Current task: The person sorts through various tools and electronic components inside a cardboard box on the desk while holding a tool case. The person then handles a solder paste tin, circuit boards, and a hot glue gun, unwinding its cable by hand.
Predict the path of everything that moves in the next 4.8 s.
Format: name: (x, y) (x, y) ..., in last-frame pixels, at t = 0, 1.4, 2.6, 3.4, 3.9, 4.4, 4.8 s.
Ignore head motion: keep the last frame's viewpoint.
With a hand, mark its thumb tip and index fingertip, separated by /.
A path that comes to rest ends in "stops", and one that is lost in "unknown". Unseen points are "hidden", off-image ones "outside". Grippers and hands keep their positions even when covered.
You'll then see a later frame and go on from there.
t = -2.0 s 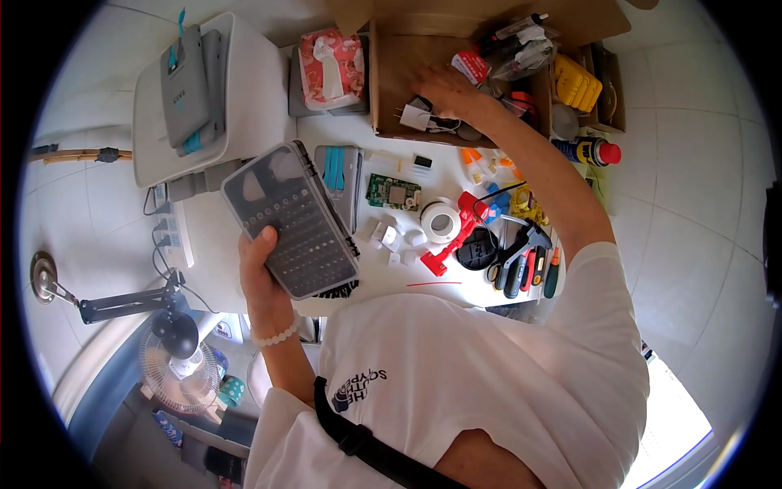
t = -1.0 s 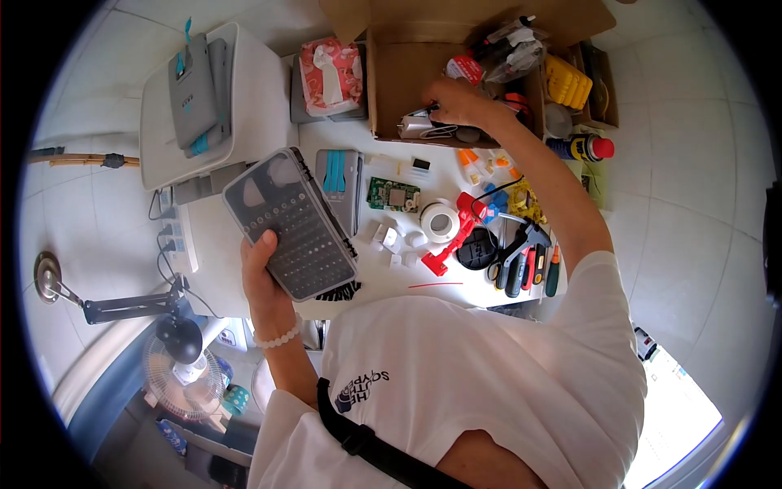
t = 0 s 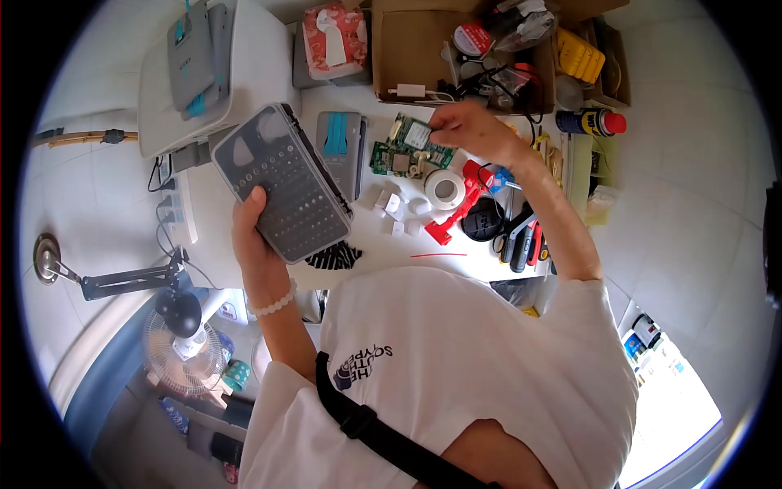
gray screwdriver bit case with clear lid: (282, 183) (371, 139) (416, 32) (407, 34) stops
green circuit board: (422, 139) hidden (407, 161) stops
left hand: (254, 189)/(265, 166) (356, 128)/(359, 118) (390, 116)/(383, 87) unknown
right hand: (432, 138)/(431, 136) (399, 152)/(399, 112) (428, 34)/(432, 30) (418, 34)/(428, 30) (420, 39)/(434, 31) (425, 42)/(437, 32) (430, 45)/(440, 28)

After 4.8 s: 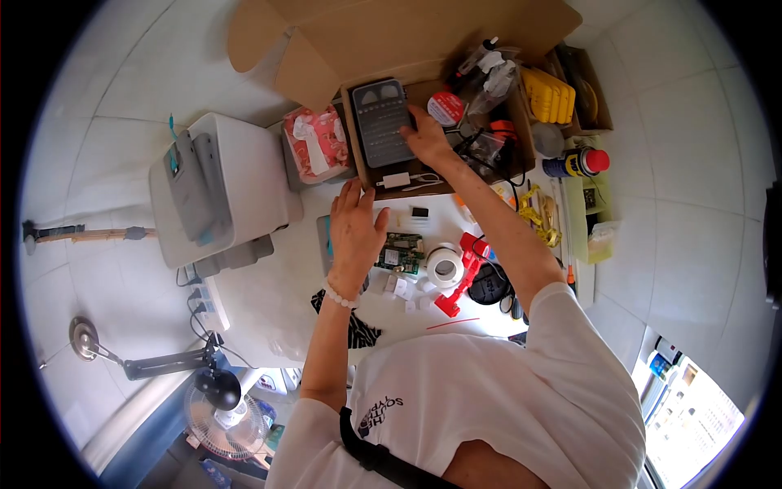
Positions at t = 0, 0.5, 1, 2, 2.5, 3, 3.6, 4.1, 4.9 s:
round red and white solder paste tin: (446, 109) (446, 109) (438, 111) (439, 122) (457, 128) (459, 123) (457, 124) (459, 119) (469, 111)
silver and black desoldering pump: (473, 59) (473, 59) (473, 59) (473, 59) (473, 59) (473, 59) (481, 73) (485, 71) (473, 50)
left hand: (382, 211)/(370, 190) (384, 213)/(372, 191) (385, 246)/(372, 223) (408, 277)/(399, 254) (414, 276)/(406, 253) (424, 239)/(417, 211) (446, 92)/(453, 72) (458, 84)/(453, 79) (469, 75)/(458, 74)
right hand: (404, 128)/(410, 107) (404, 131)/(407, 110) (453, 116)/(439, 102) (453, 124)/(433, 103) (473, 129)/(459, 114) (471, 129)/(465, 108) (475, 120)/(466, 104) (477, 119)/(469, 99) (476, 108)/(479, 92)

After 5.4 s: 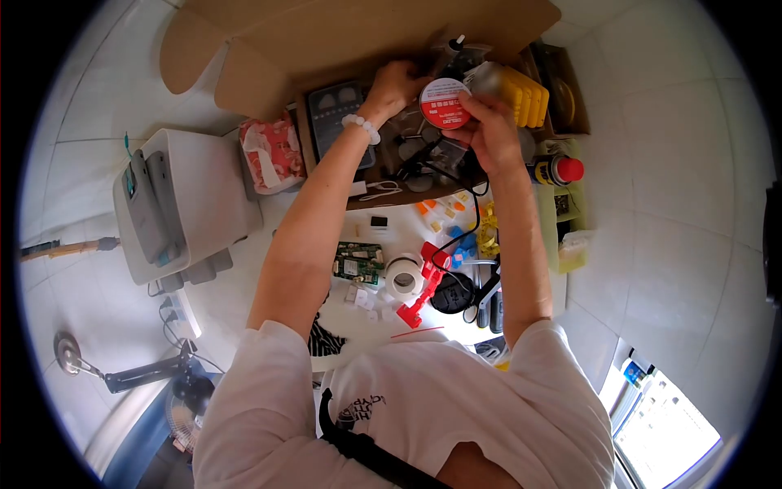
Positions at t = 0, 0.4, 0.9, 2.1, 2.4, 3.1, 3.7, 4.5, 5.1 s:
round red and white solder paste tin: (446, 104) (447, 103) (447, 112) (434, 412) (452, 420) (478, 426) (470, 432) (458, 407) (425, 322)
silver and black desoldering pump: (445, 59) (457, 65) (463, 70) (448, 80) stops
left hand: (433, 80)/(421, 79) (431, 85)/(428, 76) (421, 88)/(420, 81) (411, 440)/(420, 408) (436, 451)/(453, 416) (474, 451)/(485, 414) (466, 451)/(482, 415) (454, 433)/(470, 394) (394, 333)/(412, 320)
right hand: (464, 92)/(458, 99) (462, 92)/(464, 82) (468, 104)/(459, 93) (462, 399)/(442, 366) (447, 407)/(435, 377) (464, 427)/(452, 394) (506, 443)/(468, 395) (482, 404)/(457, 367) (437, 298)/(425, 287)

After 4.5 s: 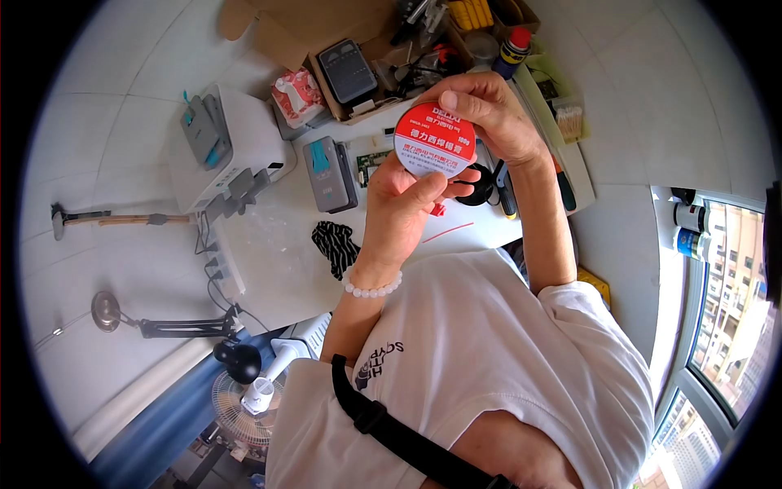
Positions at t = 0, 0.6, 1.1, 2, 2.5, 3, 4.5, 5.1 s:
round red and white solder paste tin: (435, 141) (413, 128) (383, 109) (382, 83) (378, 47) (446, 22) (417, 18) (390, 55)
left hand: (441, 171)/(450, 140) (386, 136)/(404, 136) (371, 120)/(379, 122) (372, 93)/(384, 96) (357, 68)/(366, 69) (368, 73)/(363, 67) (434, 66)/(422, 60) (434, 70)/(428, 61)
right hand: (437, 99)/(421, 102) (411, 97)/(407, 105) (393, 98)/(395, 105) (394, 70)/(393, 80) (386, 38)/(386, 48) (462, 19)/(454, 23) (431, 12)/(423, 17) (396, 46)/(398, 43)

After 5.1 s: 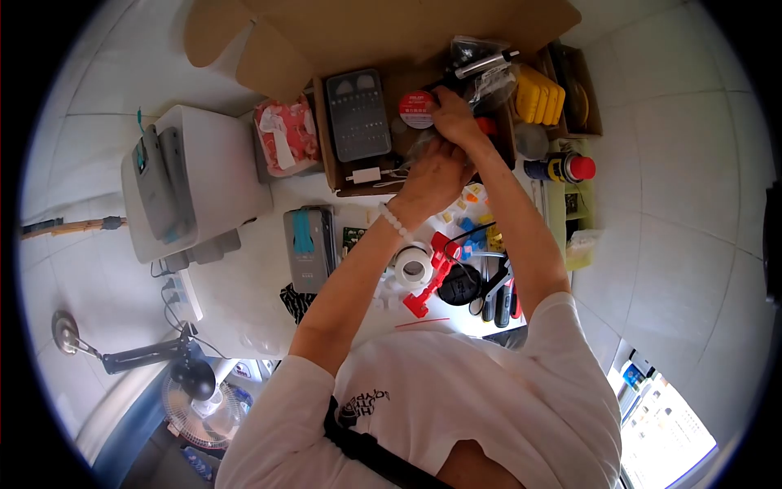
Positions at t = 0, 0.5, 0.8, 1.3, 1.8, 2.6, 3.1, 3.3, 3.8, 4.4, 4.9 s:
small white round disc: (398, 125) (398, 125) (398, 125) (412, 131) (436, 142) (469, 255) (473, 273) (483, 270) (494, 193) (409, 190) (357, 178)
left hand: (469, 167)/(466, 148) (403, 166)/(398, 148) (393, 169)/(382, 146) (389, 174)/(379, 149) (393, 179)/(381, 151) (410, 172)/(387, 147) (397, 177)/(384, 152) unknown
right hand: (430, 103)/(433, 96) (435, 114)/(435, 112) (413, 120)/(400, 111) (405, 128)/(393, 112) (435, 147)/(432, 130) (478, 275)/(472, 247) (487, 279)/(493, 261) (492, 283)/(506, 260) (506, 196)/(509, 177) (416, 188)/(416, 178) (420, 118)/(418, 110)

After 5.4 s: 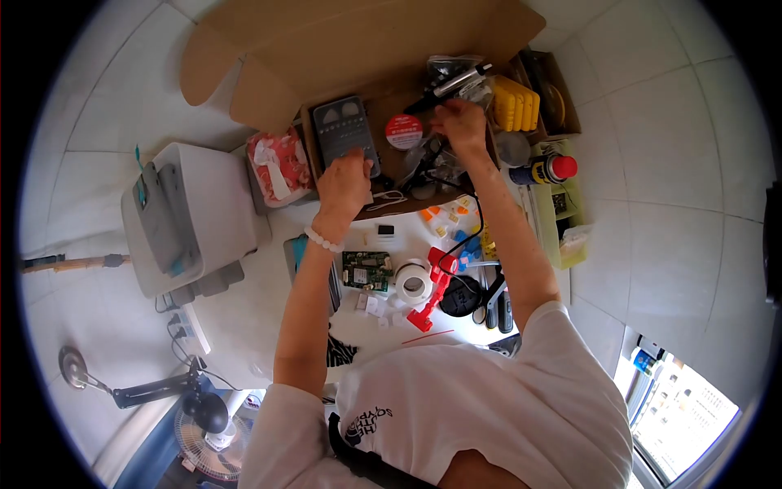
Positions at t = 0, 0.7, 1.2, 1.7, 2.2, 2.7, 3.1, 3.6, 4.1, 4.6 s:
silver and black desoldering pump: (452, 86) (452, 86) (452, 86) (454, 86) (442, 87) (436, 73) (427, 67) stops
clear plastic bag of small parts: (477, 95) (477, 95) (477, 95) (477, 95) (477, 95) (477, 95) (477, 95) (467, 98) (460, 97) (464, 91)
left hand: (362, 162)/(356, 163) (407, 249)/(408, 250) (414, 245)/(415, 235) (406, 143)/(401, 125) (406, 143)/(401, 130) (408, 144)/(399, 127) (420, 109)/(405, 89) (422, 83)/(412, 86) stops
right hand: (438, 108)/(441, 105) (425, 92)/(430, 104) (424, 95)/(427, 113) (483, 85)/(500, 75) (464, 73)/(476, 70) (439, 63)/(444, 47) (435, 57)/(444, 52) (473, 83)/(473, 77) (476, 87)/(467, 83) (462, 66)/(459, 61)

